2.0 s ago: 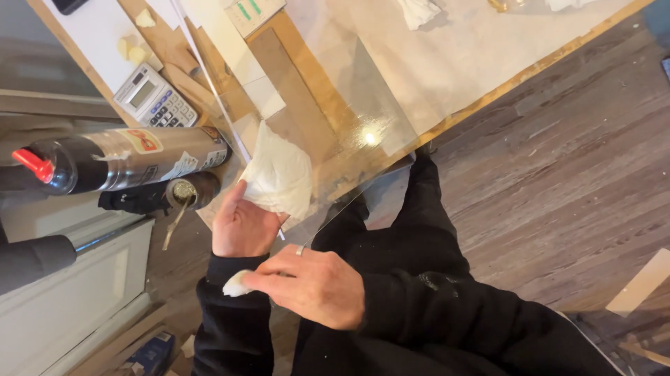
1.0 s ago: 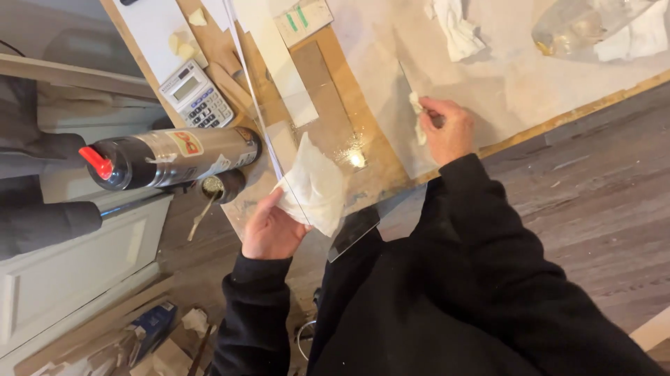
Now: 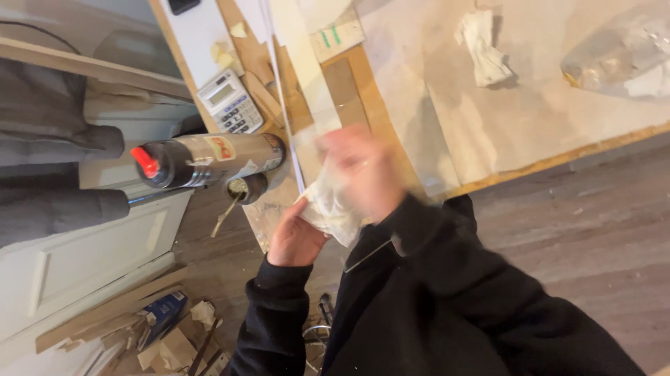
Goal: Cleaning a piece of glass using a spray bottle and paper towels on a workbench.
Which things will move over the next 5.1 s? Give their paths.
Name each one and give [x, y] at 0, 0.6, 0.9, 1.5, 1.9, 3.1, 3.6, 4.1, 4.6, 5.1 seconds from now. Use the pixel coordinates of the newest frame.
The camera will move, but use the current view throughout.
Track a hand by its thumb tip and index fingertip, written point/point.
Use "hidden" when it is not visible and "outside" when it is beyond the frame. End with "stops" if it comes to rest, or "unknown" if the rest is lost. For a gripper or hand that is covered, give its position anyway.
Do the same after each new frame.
clear glass pane: [368, 175] [359, 166] [370, 162] [392, 182] [385, 184] [363, 169] [371, 174] [370, 163] [370, 172] [369, 173]
folded white paper towel: [329, 207] [331, 197] [333, 187] [331, 200] stops
small paper towel wad: [327, 172] [404, 110] [215, 243] [473, 244] hidden hidden hidden hidden hidden hidden
long crumpled paper towel: [483, 48] [483, 48] [483, 48] [483, 48] [483, 48] [407, 115] [426, 143] [424, 102] [341, 110] [441, 150]
left hand: [301, 201]/[323, 183] [299, 203]/[320, 184] [288, 204]/[306, 191] [300, 199]/[324, 179] [295, 196]/[323, 179] stops
right hand: [325, 156]/[318, 141] [402, 102]/[400, 85] [225, 252]/[204, 235] [477, 241]/[481, 238] [493, 190]/[494, 187] [404, 105]/[403, 89] [433, 139]/[422, 129] [430, 100]/[430, 90] [341, 124]/[341, 110] [460, 158]/[455, 146]

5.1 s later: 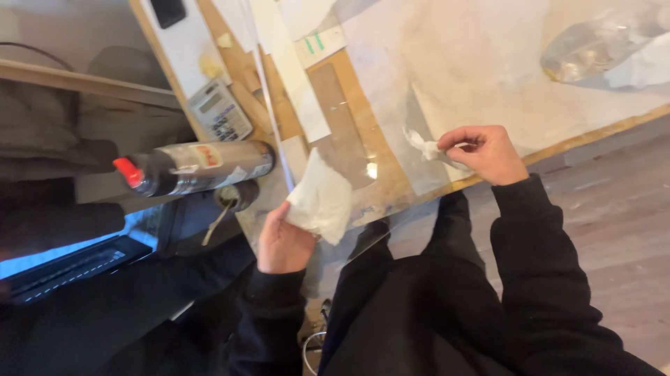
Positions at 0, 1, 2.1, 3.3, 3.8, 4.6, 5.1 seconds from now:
clear glass pane: [358, 172] [357, 177] [358, 172] [372, 175] [377, 184] [364, 179] [354, 171]
long crumpled paper towel: [431, 148] [223, 251] [436, 160] [280, 308] [490, 115] [491, 87] [491, 87]
crumpled white paper towel: [639, 69] [639, 69] [639, 69] [639, 69] [639, 69] [509, 136] [411, 95]
right hand: [449, 154]/[444, 143] [267, 255]/[234, 249] [445, 171]/[439, 155] [334, 336]/[308, 325] [509, 121]/[506, 93] [514, 139]/[524, 134] [409, 98]/[410, 87]

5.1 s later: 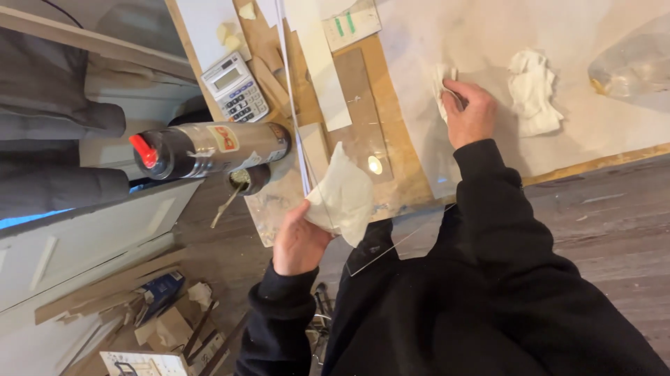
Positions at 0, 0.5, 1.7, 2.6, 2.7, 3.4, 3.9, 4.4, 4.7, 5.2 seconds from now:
clear glass pane: [377, 167] [377, 169] [377, 168] [385, 166] [384, 163] [390, 174] [386, 170] [377, 165] [379, 164] [387, 174]
folded white paper towel: [341, 196] [339, 199] [330, 208] [326, 205] [335, 170] [332, 199] stops
crumpled white paper towel: [445, 92] [391, 114] [322, 136] [346, 165] [310, 191] [403, 149] [367, 234] [400, 182] [414, 186] [363, 250]
left hand: [303, 206]/[327, 185] [299, 204]/[324, 184] [293, 200]/[318, 182] [287, 197]/[317, 175] [281, 201]/[313, 180] [274, 201]/[316, 180] [253, 195]/[329, 177] [257, 191]/[333, 173] [254, 193]/[333, 174] [244, 198]/[332, 178]
right hand: [441, 95]/[445, 83] [402, 111]/[402, 105] [337, 146]/[327, 129] [357, 176]/[350, 159] [333, 193]/[319, 179] [419, 156]/[408, 150] [358, 251]/[357, 252] [401, 173]/[402, 180] [420, 177]/[419, 181] [348, 269]/[349, 280]

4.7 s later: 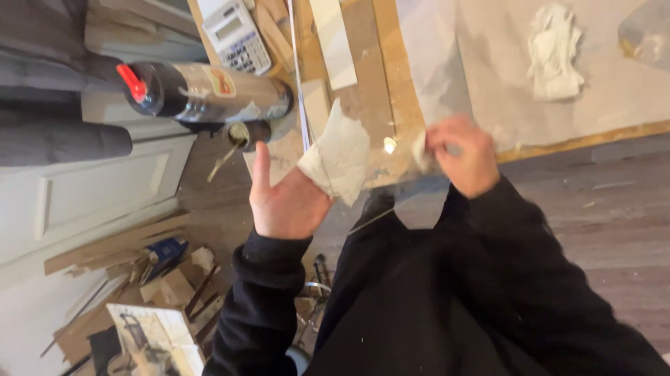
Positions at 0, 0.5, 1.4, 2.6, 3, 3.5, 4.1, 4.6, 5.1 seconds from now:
clear glass pane: [389, 120] [397, 132] [412, 135] [400, 134] [406, 138] [398, 139] [405, 132] stops
crumpled white paper towel: [424, 151] [367, 210] [440, 151] [456, 117] [455, 91] [492, 141] [503, 68] [466, 47] [472, 37]
left hand: [257, 143]/[341, 130] [247, 148]/[340, 134] [259, 151]/[335, 142] [261, 154]/[339, 151] [267, 150]/[347, 146] [259, 154]/[335, 152] [264, 152]/[342, 146] stops
right hand: [431, 142]/[430, 146] [350, 228]/[351, 239] [454, 162]/[451, 139] [471, 121]/[464, 113] [468, 92]/[464, 83] [507, 139]/[504, 117] [498, 89]/[511, 76] [462, 69]/[460, 45] [467, 57]/[462, 43]

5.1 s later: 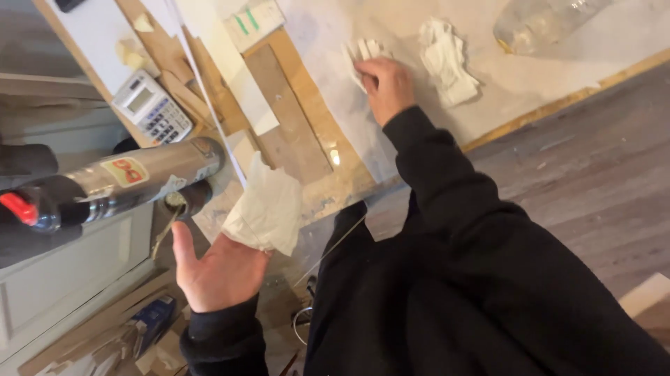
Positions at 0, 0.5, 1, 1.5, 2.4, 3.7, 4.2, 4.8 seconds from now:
clear glass pane: [319, 169] [312, 176] [294, 174] [291, 166] [286, 164] [312, 173] [304, 182] [301, 178]
folded white paper towel: [265, 207] [260, 207] [251, 210] [255, 206] [245, 206] [263, 208] [254, 209] [251, 205]
crumpled white paper towel: [364, 61] [403, 143] [338, 204] [345, 148] [307, 175] [274, 101] [276, 154] [329, 161]
left hand: [175, 228]/[257, 198] [165, 228]/[244, 195] [162, 227]/[241, 192] [172, 218]/[247, 185] [162, 224]/[243, 189] [178, 227]/[254, 190] [160, 238]/[245, 197] [161, 229]/[241, 189]
right hand: [367, 79]/[357, 68] [402, 150]/[399, 141] [355, 219]/[339, 215] [339, 176]/[328, 172] [299, 201]/[291, 186] [280, 121]/[274, 108] [301, 191]/[266, 166] [338, 183]/[322, 181]

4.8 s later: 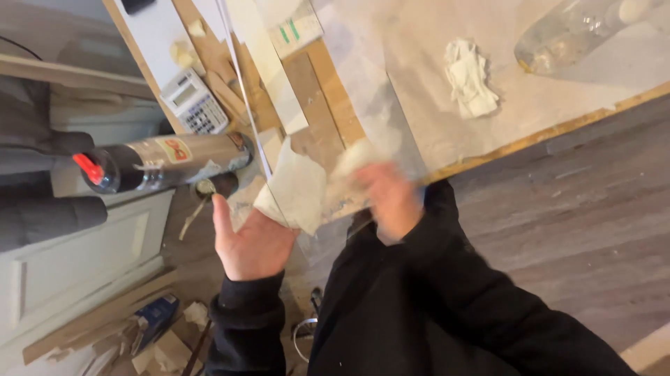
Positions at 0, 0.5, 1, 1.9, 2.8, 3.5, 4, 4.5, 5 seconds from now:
clear glass pane: [340, 167] [336, 166] [374, 158] [369, 162] [342, 169] [439, 118] [447, 109] [441, 115] [461, 104]
folded white paper towel: [292, 188] [289, 191] [315, 185] [312, 198] [295, 200] [395, 202] [437, 198] [435, 194] [440, 186]
long crumpled paper towel: [470, 78] [470, 78] [470, 78] [470, 78] [466, 78] outside outside stops
crumpled white paper towel: [359, 162] [336, 245] [653, 72] [663, 15] stops
left hand: [214, 199]/[283, 174] [212, 197]/[287, 170] [236, 199]/[293, 180] [259, 207]/[278, 189] [279, 191]/[270, 180] [385, 217]/[373, 202] [431, 208]/[418, 201] [416, 209]/[418, 191] [403, 272]/[402, 257]
right hand: [371, 178]/[355, 176] [344, 262]/[329, 265] [661, 98]/[665, 81] [536, 172]/[517, 161] [458, 97]/[470, 74] outside outside outside outside

